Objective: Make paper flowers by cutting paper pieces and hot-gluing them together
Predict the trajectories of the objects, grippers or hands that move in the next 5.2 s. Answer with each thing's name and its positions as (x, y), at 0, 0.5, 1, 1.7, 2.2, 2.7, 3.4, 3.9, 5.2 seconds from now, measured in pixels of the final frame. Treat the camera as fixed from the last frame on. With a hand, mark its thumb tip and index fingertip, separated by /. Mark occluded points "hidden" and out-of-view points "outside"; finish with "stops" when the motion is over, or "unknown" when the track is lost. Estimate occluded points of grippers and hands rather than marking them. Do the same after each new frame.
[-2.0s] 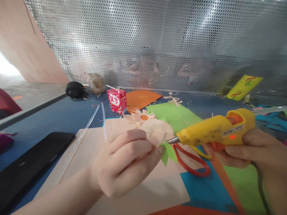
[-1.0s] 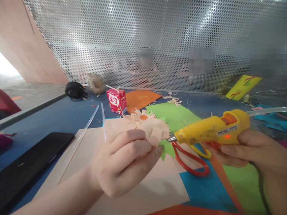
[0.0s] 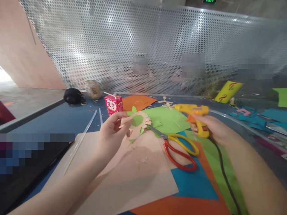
yellow hot glue gun: (196, 113) (190, 125) (191, 125) (194, 127) stops
round peach paper flower with green center: (138, 121) (145, 128) (152, 140) (155, 147) (155, 149) stops
left hand: (132, 121)/(130, 118) (138, 126)/(135, 124) (147, 135)/(145, 132) (151, 142)/(149, 139) (152, 143)/(149, 139) (152, 146)/(149, 140) (152, 145)/(149, 139) (150, 142)/(148, 138) (134, 125)/(134, 117)
right hand: (189, 115)/(191, 121) (189, 122)/(198, 130) (162, 122)/(156, 114) (162, 134)/(157, 127) (161, 135)/(157, 129) (159, 139)/(155, 131) (161, 133)/(158, 130) (157, 136)/(155, 130) (157, 138)/(155, 134)

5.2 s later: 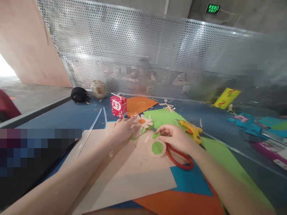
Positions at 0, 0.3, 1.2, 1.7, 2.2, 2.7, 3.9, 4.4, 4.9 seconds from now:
round peach paper flower with green center: (157, 148) (158, 147) (156, 151) (157, 138) (158, 137) (160, 133) (153, 143) (153, 140) (151, 138)
peach paper daisy with orange center: (142, 121) (143, 121) (147, 120) (149, 120) (148, 120) (135, 115) (134, 118) stops
small green paper scrap: hidden hidden (135, 144) (136, 144) (135, 145) (134, 173) stops
left hand: (137, 125)/(137, 117) (137, 126)/(139, 122) (143, 127)/(140, 120) (144, 131)/(146, 129) (147, 127)/(146, 133) (144, 125)/(140, 124) (153, 137)/(143, 140) (152, 134)/(145, 138) (149, 132)/(141, 137)
right hand: (159, 138)/(157, 134) (159, 137)/(157, 134) (157, 141)/(154, 136) (161, 130)/(162, 125) (162, 128)/(164, 124) (163, 125)/(165, 118) (157, 133)/(156, 126) (155, 135)/(155, 127) (160, 133)/(157, 128)

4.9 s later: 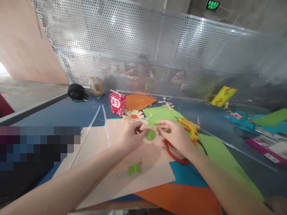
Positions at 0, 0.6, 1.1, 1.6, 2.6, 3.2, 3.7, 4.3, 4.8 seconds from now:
round peach paper flower with green center: (151, 135) (144, 123) (132, 110) (144, 122) (151, 140) (152, 131) (154, 131) stops
left hand: (149, 129)/(141, 134) (141, 119)/(135, 125) (128, 108)/(128, 113) (140, 116)/(137, 118) (148, 132)/(149, 134) (144, 132)/(150, 134) (147, 132)/(151, 135) (147, 134)/(152, 135) (148, 135)/(156, 132)
right hand: (160, 129)/(157, 125) (169, 132)/(169, 131) (184, 177)/(177, 176) (223, 179)/(188, 178) (154, 135)/(161, 140) (158, 137)/(155, 134) (159, 136)/(152, 126) (160, 139)/(153, 131) (156, 134)/(150, 133)

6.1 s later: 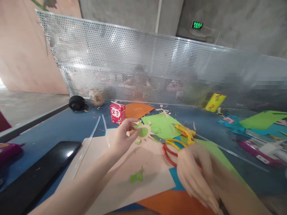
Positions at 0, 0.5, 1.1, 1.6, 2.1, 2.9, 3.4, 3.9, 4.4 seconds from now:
round peach paper flower with green center: (143, 132) (146, 138) (140, 131) (146, 139) (144, 134) (140, 130) (139, 128) stops
small green paper scrap: (136, 177) (136, 177) (136, 177) (136, 177) (136, 177) (144, 151) (143, 147) (141, 149) (142, 154)
left hand: (141, 129)/(139, 123) (141, 129)/(139, 124) (137, 124)/(133, 121) (144, 130)/(142, 127) (141, 127)/(140, 124) (137, 125)/(137, 122) (136, 124)/(136, 123) (134, 123)/(134, 121) (134, 123)/(133, 121)

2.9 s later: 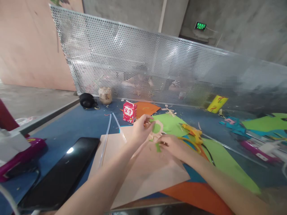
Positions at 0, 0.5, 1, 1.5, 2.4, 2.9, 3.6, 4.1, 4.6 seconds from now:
small green paper scrap: (158, 147) (157, 143) (155, 145) (157, 150) (161, 159) (166, 162) (157, 152) hidden hidden
right hand: (162, 145)/(155, 146) (159, 141)/(149, 138) (158, 144)/(152, 143) (163, 150)/(151, 147) (162, 160)/(156, 161) (169, 167)/(173, 155) (160, 150)/(161, 153) (179, 116)/(182, 121) (176, 106)/(179, 109)

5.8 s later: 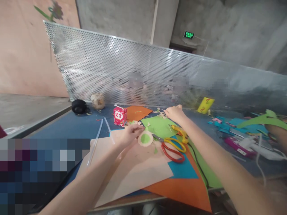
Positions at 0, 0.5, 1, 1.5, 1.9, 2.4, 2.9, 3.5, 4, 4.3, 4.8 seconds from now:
round peach paper flower with green center: (145, 139) (145, 159) stops
peach paper daisy with orange center: (133, 124) (133, 124) (133, 124) (139, 126) (140, 116) (145, 111) (157, 119) (157, 122) stops
peach paper offcut with round cutout: hidden hidden hidden hidden hidden (130, 128) (132, 129) (136, 128) (139, 128) (130, 117) (133, 119)
left hand: (144, 129)/(146, 130) (148, 146)/(150, 146) (129, 129)/(129, 126) (131, 128)/(131, 128) (135, 123)/(136, 118) (134, 122)/(137, 112) (135, 134)/(135, 128) (135, 135)/(137, 125) (130, 132)/(136, 126) (127, 118)/(129, 122) (134, 120)/(132, 117)
right hand: (166, 112)/(164, 113) (180, 132)/(179, 129) (181, 132)/(179, 130) (163, 130)/(163, 130) (159, 129)/(158, 125) (146, 113)/(145, 111) (159, 118)/(158, 118) (145, 135)/(137, 133) (146, 130)/(142, 129) (147, 128)/(143, 128) (147, 124)/(144, 118)

